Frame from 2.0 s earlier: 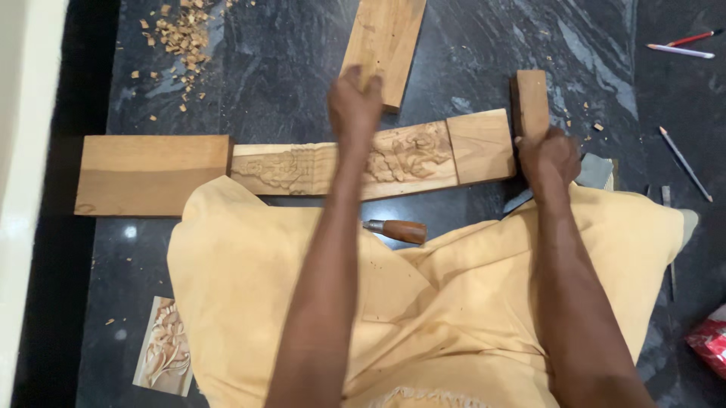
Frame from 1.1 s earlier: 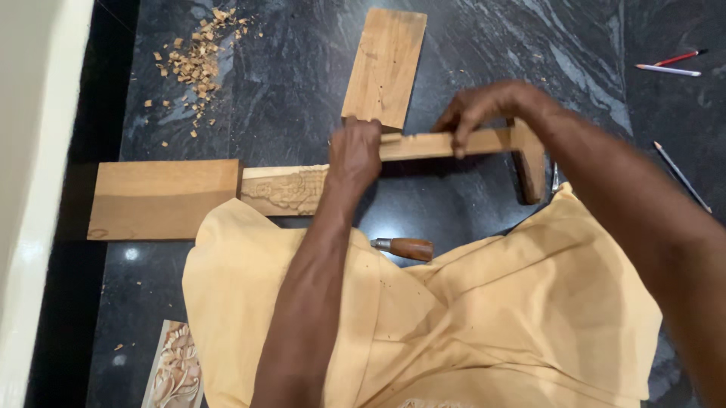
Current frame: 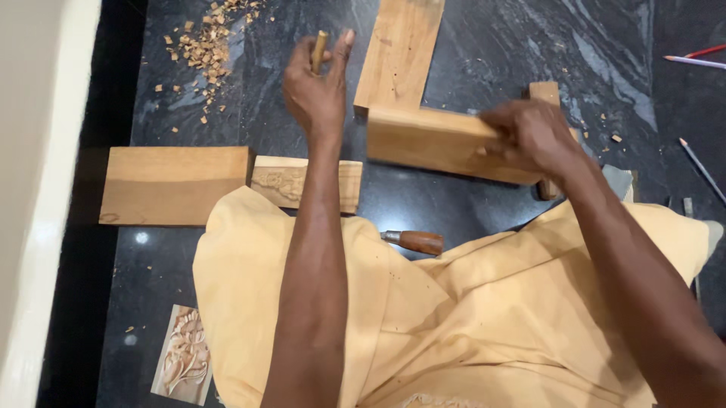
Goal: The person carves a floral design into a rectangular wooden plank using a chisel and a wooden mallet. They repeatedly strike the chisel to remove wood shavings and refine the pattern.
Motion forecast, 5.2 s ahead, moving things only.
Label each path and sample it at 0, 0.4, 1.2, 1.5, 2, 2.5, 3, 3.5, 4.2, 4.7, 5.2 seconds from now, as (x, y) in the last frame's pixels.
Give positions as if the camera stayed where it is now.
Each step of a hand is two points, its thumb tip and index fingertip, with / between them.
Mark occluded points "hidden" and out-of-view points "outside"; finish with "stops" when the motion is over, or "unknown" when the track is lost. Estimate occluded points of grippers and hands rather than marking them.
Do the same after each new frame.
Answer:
wooden plank with floral carving: (465, 145) (452, 173) (441, 175) stops
thin carving tool with pale wooden handle: (319, 54) (339, 75) (345, 83) (336, 88) (308, 81) (333, 107) (348, 108) (340, 108) (329, 107) (331, 129) (324, 138)
left hand: (351, 37)/(323, 45) (365, 79)/(339, 85) (368, 95)/(341, 97) (359, 98)/(333, 103) (320, 86)/(310, 91) (334, 116)/(336, 108) (347, 116)/(351, 103) (478, 161)/(501, 136) (349, 116)/(358, 115) (325, 123)/(323, 127) (319, 117)/(308, 93)
right hand: (483, 149)/(483, 119) (468, 195)/(459, 180) (424, 218)/(440, 147) (424, 209)/(438, 138) (559, 141)/(582, 123) (564, 138)/(587, 126) (570, 141)/(583, 131) (542, 163)/(567, 145) (552, 139)/(575, 131) outside (652, 261)/(661, 256)

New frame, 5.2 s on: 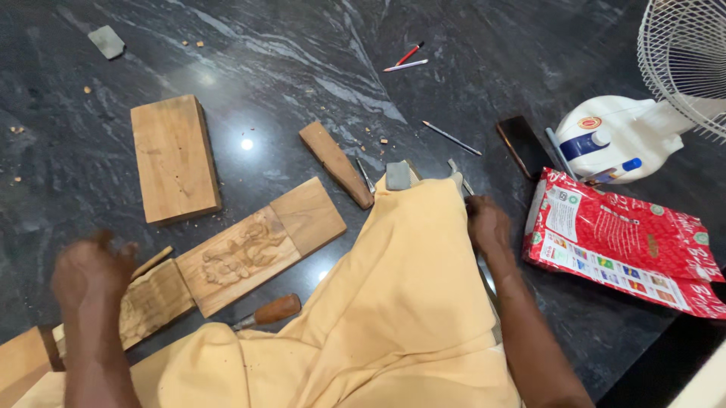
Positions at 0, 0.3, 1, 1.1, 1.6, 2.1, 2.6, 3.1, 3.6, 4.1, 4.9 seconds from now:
wooden mallet: (337, 163) (337, 163) (337, 163) (337, 163) (337, 163) (344, 153) (359, 141) (363, 140) (361, 129) (390, 134) (343, 157)
chisel with thick brown handle: (270, 312) (270, 312) (290, 307) (293, 302) (234, 193) (302, 190) (294, 188) (294, 188) (287, 182) (284, 187) (287, 194)
left hand: (134, 246)/(109, 231) (187, 240)/(168, 224) (282, 308)/(286, 308) (284, 309)/(292, 311) (299, 193)/(254, 169) (346, 188)/(326, 152) (343, 184)/(312, 145) (340, 178)/(310, 137) (332, 167)/(302, 134) (324, 171)/(302, 146) (329, 181)/(309, 158)
right hand: (461, 209)/(465, 201) (447, 197)/(452, 192) (479, 200)/(475, 190) (495, 188)/(492, 175) (361, 162)/(371, 145) (351, 160)/(355, 162) (377, 156)/(370, 155) (373, 156)/(368, 151) (376, 151)/(373, 139) (393, 154)/(401, 130) (362, 193)/(374, 146)

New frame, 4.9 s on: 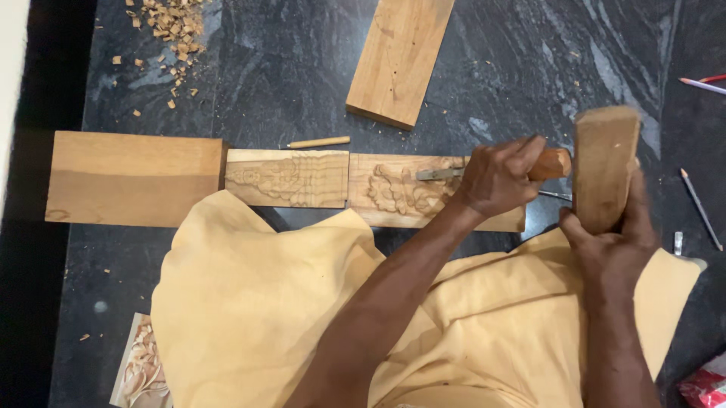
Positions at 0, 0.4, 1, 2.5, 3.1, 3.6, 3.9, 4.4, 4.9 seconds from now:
wooden mallet: (602, 172) (653, 179) (641, 185) (643, 179) (599, 182) (648, 184) (647, 181) (634, 179) (628, 180)
chisel with thick brown handle: (503, 169) (504, 174) (503, 169) (506, 165) (505, 169) (505, 171) (504, 167) (501, 167) (534, 159)
left hand: (537, 175)/(541, 140) (533, 176)/(543, 153) (529, 170)/(537, 155) (556, 174)/(546, 137) (533, 173)/(543, 147) (533, 174)/(546, 145) (532, 171)/(543, 146) (530, 172)/(542, 146) (582, 153)/(581, 148)
right hand: (571, 214)/(631, 176) (592, 210)/(659, 182) (581, 212)/(632, 176) (585, 214)/(659, 173) (562, 221)/(609, 179) (586, 216)/(629, 184) (586, 216)/(636, 175) (578, 216)/(611, 184) (582, 210)/(613, 174)

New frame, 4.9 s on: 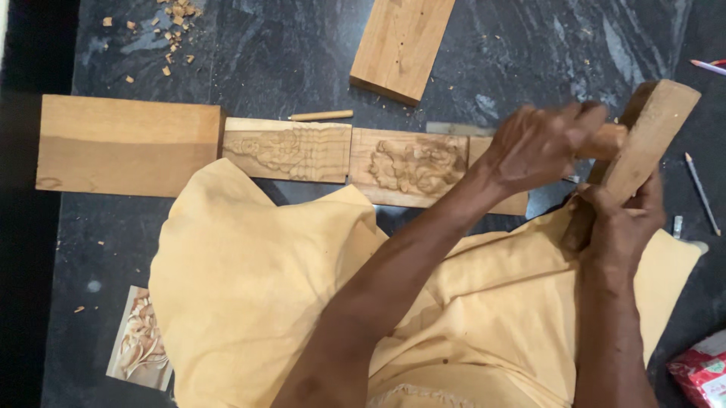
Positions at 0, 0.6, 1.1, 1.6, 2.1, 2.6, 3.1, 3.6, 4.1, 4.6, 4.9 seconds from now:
wooden mallet: (635, 155) (644, 150) (656, 142) (649, 136) (659, 145) (647, 129) (653, 126) (624, 124) (644, 126) (655, 112) (642, 93)
chisel with thick brown handle: (539, 136) (510, 128) (509, 135) (504, 133) (524, 134) (509, 134) (506, 128) (504, 122) (505, 124) (506, 114) (505, 112)
left hand: (588, 130)/(587, 124) (546, 132)/(553, 90) (535, 134)/(556, 98) (533, 136)/(547, 97) (561, 133)/(574, 105) (540, 136)/(553, 95) (537, 130)/(547, 94) (537, 109)/(543, 76) (539, 124)/(540, 97) (542, 115)/(540, 77) (535, 109)/(536, 69)
right hand: (584, 188)/(618, 152) (585, 188)/(642, 146) (591, 180)/(638, 145) (598, 171)/(635, 147) (603, 178)/(659, 145) (594, 179)/(652, 137) (599, 179)/(651, 142) (580, 169)/(630, 119) (591, 170)/(641, 124) (600, 157)/(644, 122) (595, 138)/(628, 99)

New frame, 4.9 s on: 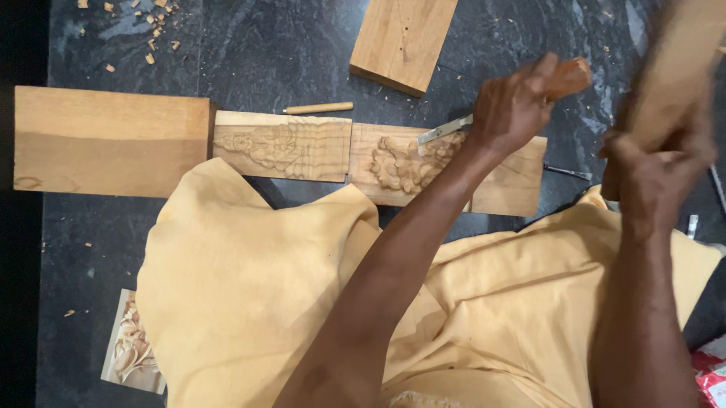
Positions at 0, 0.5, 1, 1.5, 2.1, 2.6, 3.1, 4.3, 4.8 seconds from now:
wooden mallet: (669, 85) (671, 81) (697, 137) (703, 137) (648, 139) (627, 160) (626, 158) (599, 159) (598, 157)
chisel with thick brown handle: (515, 102) (525, 75) (534, 135) (528, 130) (522, 142) (519, 143) (517, 138) (416, 52) (429, 64)
left hand: (548, 99)/(551, 55) (563, 48)/(569, 19) (601, 145)/(585, 113) (581, 129)/(574, 103) (557, 146)/(564, 114) (552, 150)/(561, 126) (552, 144)/(561, 122) (459, 21)/(453, 37) (478, 40)/(467, 54)
right hand: (614, 133)/(653, 91) (616, 135)/(668, 84) (644, 166)/(687, 135) (644, 178)/(686, 147) (593, 189)/(670, 134) (577, 202)/(638, 152) (581, 203)/(629, 153) (557, 203)/(612, 146) (558, 204)/(614, 148)

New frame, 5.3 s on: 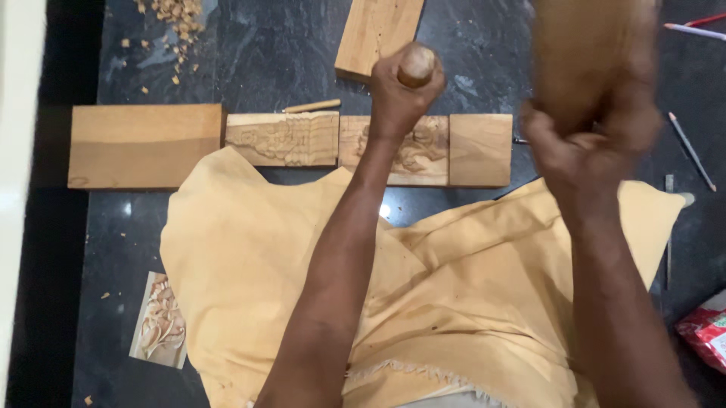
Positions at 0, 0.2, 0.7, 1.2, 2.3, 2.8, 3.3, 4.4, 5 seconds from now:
wooden mallet: (588, 62) (444, 46) (545, 71) (537, 88) (525, 31) (424, 51) (506, 75) (504, 75) (459, 38)
chisel with thick brown handle: (414, 75) (405, 82) (354, 60) (381, 58) (402, 59) (386, 78) (362, 61) (372, 68) (392, 83)
left hand: (441, 65)/(438, 65) (442, 73)/(437, 67) (386, 27)/(380, 31) (418, 35)/(407, 41) (430, 48)/(424, 47) (412, 56)/(402, 60) (389, 30)/(383, 45) (402, 39)/(393, 50) (414, 71)/(399, 67)
right hand: (537, 116)/(599, 39) (499, 95)/(475, 31) (520, 129)/(580, 62) (517, 144)/(573, 85) (509, 53)/(516, 12) (482, 85)/(455, 34) (504, 131)/(549, 66) (503, 125)/(554, 59) (487, 77)/(471, 10)

